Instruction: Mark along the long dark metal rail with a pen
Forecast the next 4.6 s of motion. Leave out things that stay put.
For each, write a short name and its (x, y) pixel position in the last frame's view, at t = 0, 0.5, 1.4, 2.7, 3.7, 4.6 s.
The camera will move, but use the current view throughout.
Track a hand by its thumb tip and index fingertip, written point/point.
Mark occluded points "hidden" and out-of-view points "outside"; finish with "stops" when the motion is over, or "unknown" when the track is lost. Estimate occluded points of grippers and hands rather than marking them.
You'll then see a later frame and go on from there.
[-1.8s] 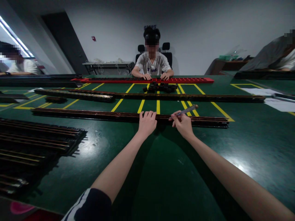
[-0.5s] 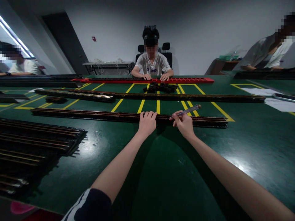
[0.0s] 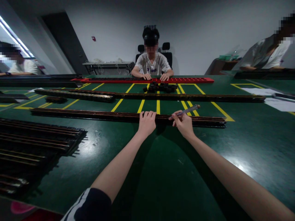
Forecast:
left hand: (153, 118)/(157, 114) (153, 118)/(157, 114) (159, 119)/(158, 114) (156, 118)/(157, 114) stops

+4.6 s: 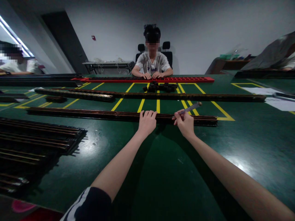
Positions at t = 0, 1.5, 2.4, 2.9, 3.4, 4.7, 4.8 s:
long dark metal rail: (122, 116) (119, 115) (117, 115) (116, 115) (116, 116) (113, 115) (112, 115)

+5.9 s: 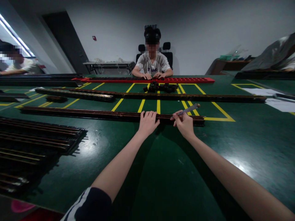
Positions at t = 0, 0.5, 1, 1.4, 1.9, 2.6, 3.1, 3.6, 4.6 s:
long dark metal rail: (112, 115) (110, 115) (108, 115) (108, 115) (107, 115) (107, 115) (107, 115) stops
left hand: (159, 119)/(158, 114) (156, 118)/(156, 113) (156, 118)/(157, 114) (155, 118)/(156, 114) (154, 118)/(156, 114) (154, 118)/(156, 114) (154, 118)/(156, 113) (153, 118)/(156, 113) (159, 119)/(158, 114)

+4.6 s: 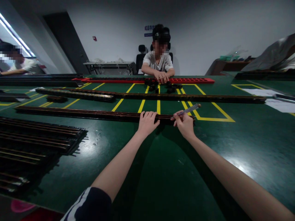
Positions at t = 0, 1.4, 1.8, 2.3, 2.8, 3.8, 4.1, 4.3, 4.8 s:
long dark metal rail: (105, 115) (102, 115) (102, 115) (102, 115) (102, 115) (100, 115) stops

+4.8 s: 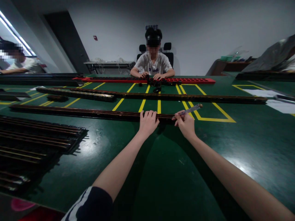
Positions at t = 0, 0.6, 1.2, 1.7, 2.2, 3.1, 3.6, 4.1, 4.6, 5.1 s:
left hand: (158, 118)/(157, 114) (156, 118)/(157, 113) (155, 118)/(157, 113) (155, 118)/(157, 113) (155, 117)/(157, 113) (153, 117)/(156, 113) (152, 118)/(158, 113) (159, 119)/(158, 113) stops

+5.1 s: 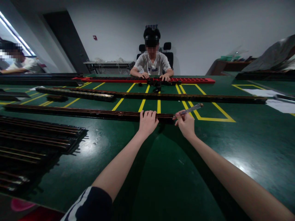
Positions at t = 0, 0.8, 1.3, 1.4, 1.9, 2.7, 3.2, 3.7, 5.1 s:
long dark metal rail: (93, 114) (93, 113) (93, 113) (93, 113) (92, 113) (89, 113) (92, 114) (98, 114) (104, 115)
pen: (189, 110) (190, 110) (191, 110) (191, 110) (194, 110) (177, 123) stops
right hand: (176, 112)/(176, 115) (177, 111)/(177, 115) (178, 111)/(178, 115) (179, 111)/(178, 115) (182, 109)/(181, 114) (171, 117)/(168, 115) (169, 120)/(168, 115) (178, 119)/(173, 113) (173, 121)/(173, 118)

